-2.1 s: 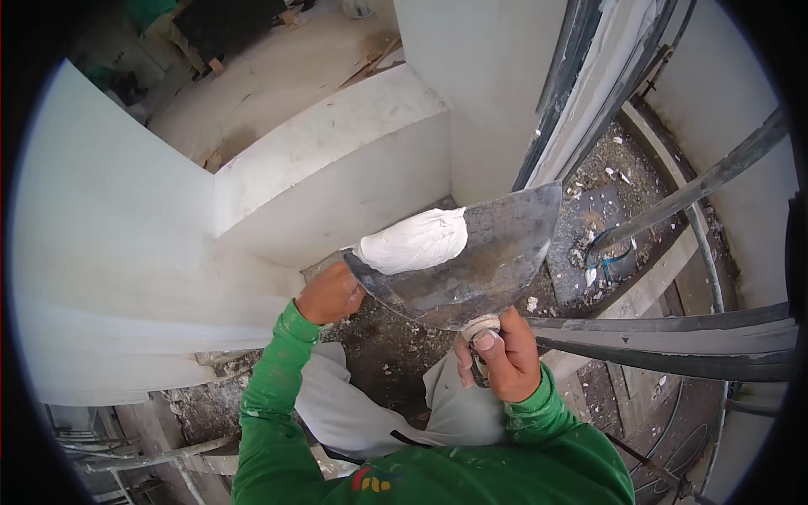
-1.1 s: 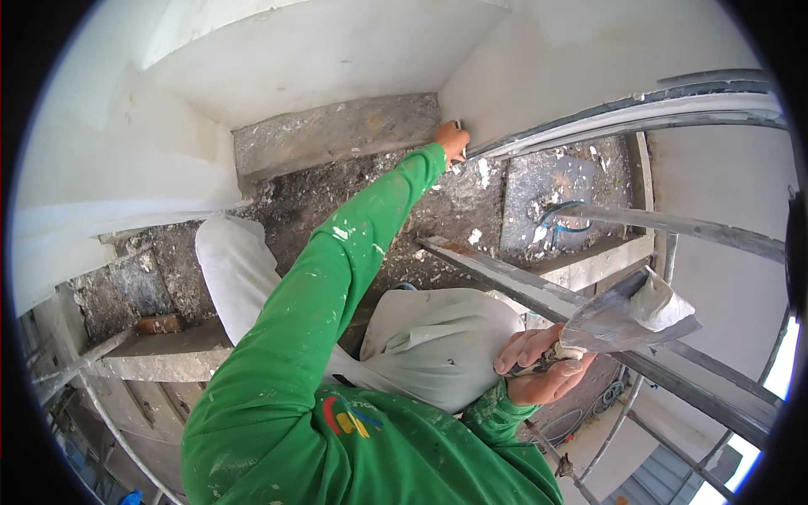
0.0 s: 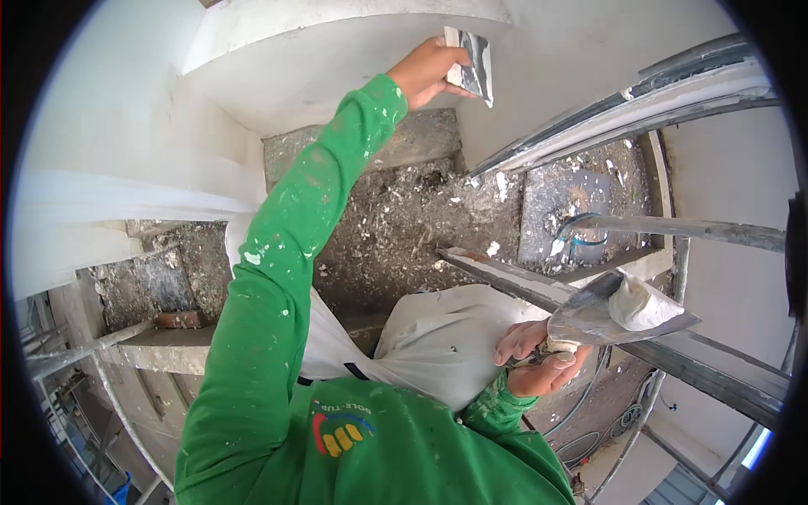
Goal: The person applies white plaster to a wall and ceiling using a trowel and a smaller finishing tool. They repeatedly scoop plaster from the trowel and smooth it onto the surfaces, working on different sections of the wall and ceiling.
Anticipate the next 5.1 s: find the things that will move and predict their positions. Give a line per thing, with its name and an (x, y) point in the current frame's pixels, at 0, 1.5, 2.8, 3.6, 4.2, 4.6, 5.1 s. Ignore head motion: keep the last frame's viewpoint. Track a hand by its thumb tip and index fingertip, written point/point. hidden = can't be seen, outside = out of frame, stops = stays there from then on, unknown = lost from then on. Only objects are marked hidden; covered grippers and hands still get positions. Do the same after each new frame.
wide rounded putty knife with handle: (602, 318) (593, 305) (321, 130) (346, 155) (434, 96) (358, 120) (285, 216)
small rectangular metal scraper: (467, 63) (689, 2) (108, 46) (222, 169) (159, 102) (277, 186) (225, 188)
right hand: (572, 361)/(576, 311) (564, 350)/(558, 302) (375, 189)/(331, 179) (416, 167)/(365, 139) (414, 153)/(400, 129) (401, 191)/(381, 202) (368, 220)/(320, 214)

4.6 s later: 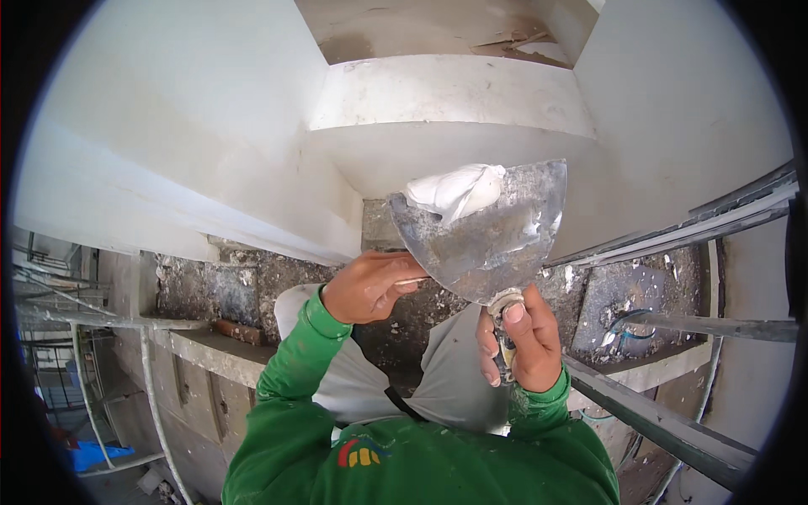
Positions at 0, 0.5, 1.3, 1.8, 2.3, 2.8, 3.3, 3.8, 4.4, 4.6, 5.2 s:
wide rounded putty knife with handle: (490, 246) (411, 296) (412, 202) (367, 239) (426, 213) (445, 277) (447, 274) (477, 308) (414, 298) (441, 325) (365, 244)
small rectangular metal scraper: (414, 275) (350, 253) (411, 314) (491, 241) (531, 221) (542, 255) hidden hidden (565, 230) (553, 235) (525, 245)
left hand: (399, 276)/(407, 250) (326, 262)/(347, 247) (378, 275)/(402, 264) (443, 264)/(467, 250) (460, 276)/(468, 257) (398, 323)/(424, 296) (402, 327)/(418, 328) (429, 347)/(423, 348) (388, 349)/(409, 335) (399, 380)/(427, 354) (389, 322)/(391, 298)
right hand: (512, 305)/(495, 308) (469, 308)/(442, 302) (439, 277)/(428, 257) (486, 293)/(499, 274) (545, 255)/(546, 225) (531, 281)/(525, 238) (504, 266)/(506, 233) (485, 231)/(464, 220) (535, 289)/(528, 231) (506, 310)/(495, 259) (521, 274)/(522, 249)

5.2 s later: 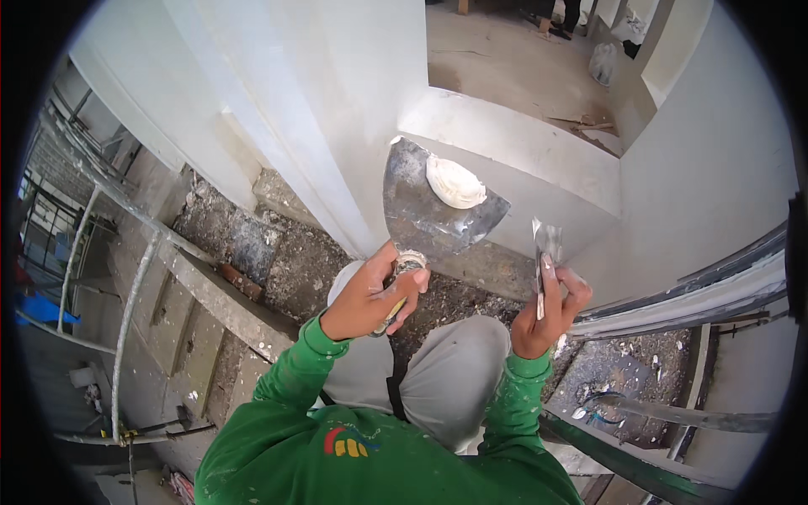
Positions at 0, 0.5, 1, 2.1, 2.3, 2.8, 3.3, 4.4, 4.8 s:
wide rounded putty knife with handle: (432, 212) (403, 279) (424, 319) (395, 248) (381, 228) (218, 201) (294, 291) (258, 273) (260, 270)
small rectangular metal scraper: (543, 263) (533, 269) (483, 269) (515, 246) (453, 231) (475, 183) (420, 237) (372, 175) (398, 165)
left hand: (427, 276)/(432, 263) (382, 316)/(380, 308) (389, 344)/(381, 347) (389, 295)/(392, 288) (382, 283)/(386, 276) (248, 263)/(248, 251) (297, 318)/(302, 303) (270, 297)/(266, 289) (272, 297)/(266, 286)
right hand: (532, 287)/(540, 263) (535, 278)/(547, 262) (483, 260)/(475, 268) (515, 260)/(517, 248) (461, 260)/(449, 229) (473, 197)/(466, 190) (428, 231)/(424, 228) (379, 181)/(386, 150) (394, 191)/(399, 163)

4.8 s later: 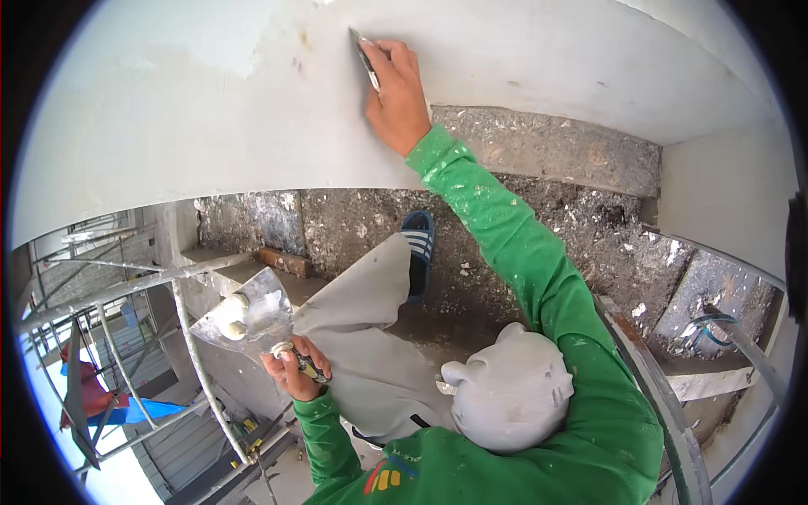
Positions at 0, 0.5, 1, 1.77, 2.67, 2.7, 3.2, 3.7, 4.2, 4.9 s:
wide rounded putty knife with handle: (255, 323) (253, 324) (251, 324) (326, 275) (279, 327) (276, 327) (266, 331) (266, 319) (364, 303) (392, 294)
small rectangular metal scraper: (366, 61) (413, 167) (425, 123) (409, 236) (454, 145) (453, 144) (443, 142) (304, 67) (211, 363) (467, 326)
left hand: (285, 352)/(275, 333) (277, 353)/(275, 340) (279, 354)/(279, 340) (372, 334)/(369, 322) (311, 356)/(301, 339) (309, 357)/(299, 340) (294, 359)/(287, 341) (296, 351)/(288, 329) (336, 365)/(349, 312) (357, 305)/(365, 297)
right hand: (382, 103)/(365, 55) (421, 159)/(407, 130) (434, 152)/(426, 124) (435, 286)/(396, 292) (461, 134)/(457, 133) (460, 133)/(456, 132) (440, 131)/(436, 128) (266, 43)/(285, 44) (310, 410)/(127, 298) (499, 312)/(466, 261)

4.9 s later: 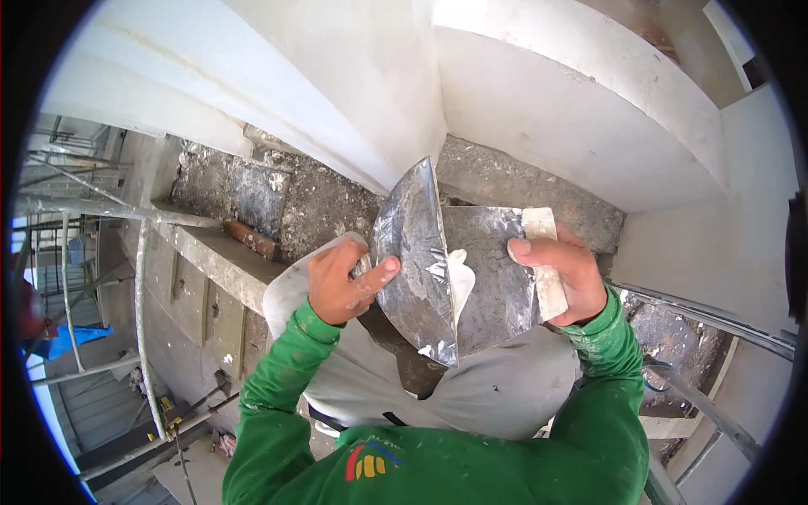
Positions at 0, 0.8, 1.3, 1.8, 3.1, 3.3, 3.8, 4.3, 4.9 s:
wide rounded putty knife with handle: (410, 263) (249, 254) (264, 244) (306, 246) (280, 236) (291, 229) (358, 241) (302, 256) (269, 251)
small rectangular metal scraper: (501, 271) (450, 176) (432, 107) outside (434, 145) (409, 80) (391, 112) (486, 162) (447, 163)
left hand: (365, 272)/(398, 253) (288, 266)/(292, 273) (298, 261)/(301, 265) (324, 305)/(347, 289) (289, 275)/(294, 261) (300, 271)/(306, 246) (327, 300)/(358, 261) (300, 300)/(313, 270) (275, 292)/(280, 258)
right hand: (527, 262)/(510, 225) (454, 168)/(450, 167) (429, 92)/(425, 96) outside (431, 136)/(424, 136) (399, 61)/(392, 63) (410, 169)/(312, 93) (486, 175)/(478, 158) (443, 156)/(442, 153)

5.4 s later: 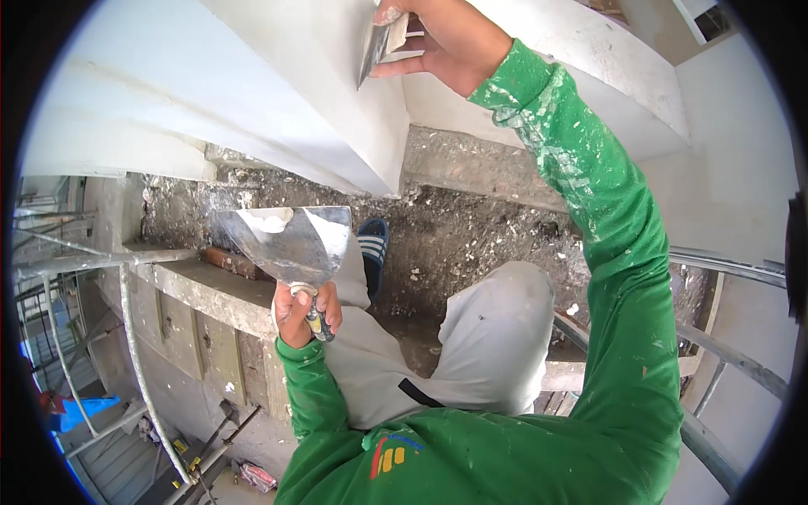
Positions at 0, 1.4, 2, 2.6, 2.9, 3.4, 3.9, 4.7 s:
wide rounded putty knife with handle: (293, 250) (239, 263) (264, 296) (265, 290) (279, 278) (422, 237) (340, 177) (341, 217)
small rectangular metal scraper: (381, 42) (471, 121) (420, 145) (404, 83) (372, 5) (479, 187) (478, 136) (522, 149)
left hand: (303, 293)/(303, 261) (278, 316)/(265, 289) (293, 329)/(286, 314) (287, 324)/(282, 309) (302, 316)/(301, 303) (368, 301)/(400, 255) (358, 263)/(344, 247) (364, 279)/(362, 264)
right hand: (377, 11)/(368, 19) (474, 123)/(463, 111) (419, 136)/(419, 135) (399, 70)/(397, 73) outside (512, 184)/(463, 166) (511, 173)/(474, 158) (536, 177)/(510, 154)

